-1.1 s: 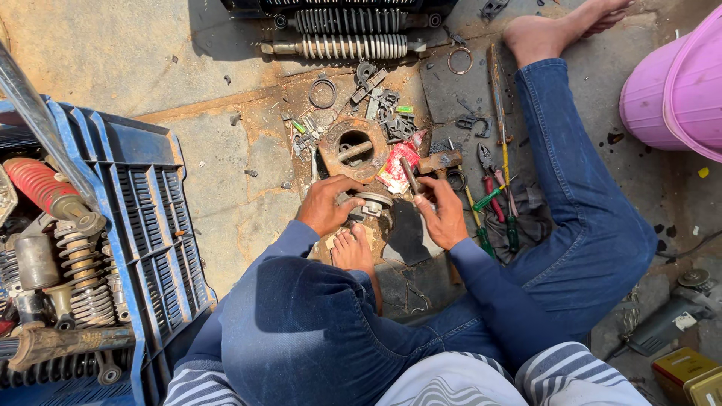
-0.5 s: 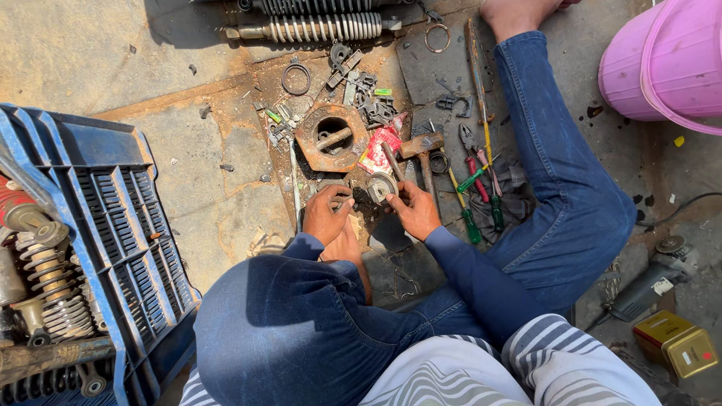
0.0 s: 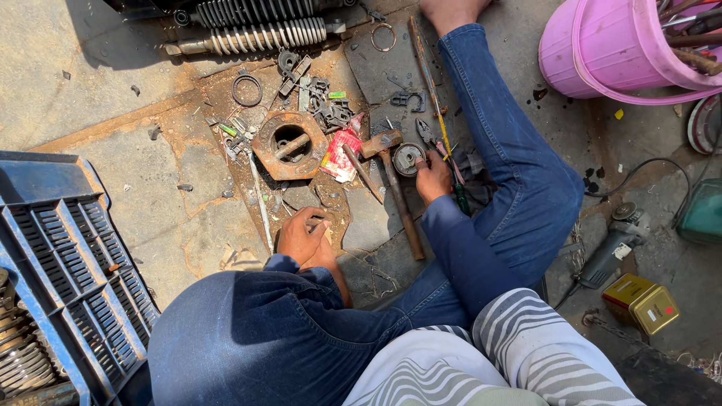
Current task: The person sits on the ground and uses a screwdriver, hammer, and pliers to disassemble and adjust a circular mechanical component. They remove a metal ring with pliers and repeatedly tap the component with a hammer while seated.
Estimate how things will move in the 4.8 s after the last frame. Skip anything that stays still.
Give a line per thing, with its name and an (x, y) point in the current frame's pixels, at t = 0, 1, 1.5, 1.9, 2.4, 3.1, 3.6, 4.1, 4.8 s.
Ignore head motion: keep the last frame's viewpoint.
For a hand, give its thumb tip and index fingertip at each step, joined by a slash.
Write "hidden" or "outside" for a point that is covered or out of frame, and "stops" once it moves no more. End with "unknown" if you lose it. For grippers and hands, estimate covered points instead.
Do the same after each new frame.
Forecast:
round metal component: (408, 159) (308, 201) (294, 178) (275, 147) (280, 152) (287, 156) (292, 139) (276, 143) (277, 130)
red-handled pliers: (437, 150) (428, 141) (442, 124) (350, 209) (317, 215) (316, 209) (305, 196) (272, 190) (261, 181)
left hand: (328, 224)/(326, 216) (302, 199)/(305, 191) (283, 183)/(289, 173) (274, 160)/(272, 145) (292, 173)/(272, 140) (296, 177)/(275, 134) (294, 184)/(283, 166) (293, 226)/(255, 185) (272, 204)/(244, 185)
right hand: (413, 152)/(417, 147) (426, 164)/(446, 141) (432, 132)/(441, 132) (349, 213)/(344, 215) (324, 232)/(315, 227) (323, 221)/(312, 212) (298, 204)/(292, 209) (259, 221)/(252, 208) (385, 181)/(408, 169)

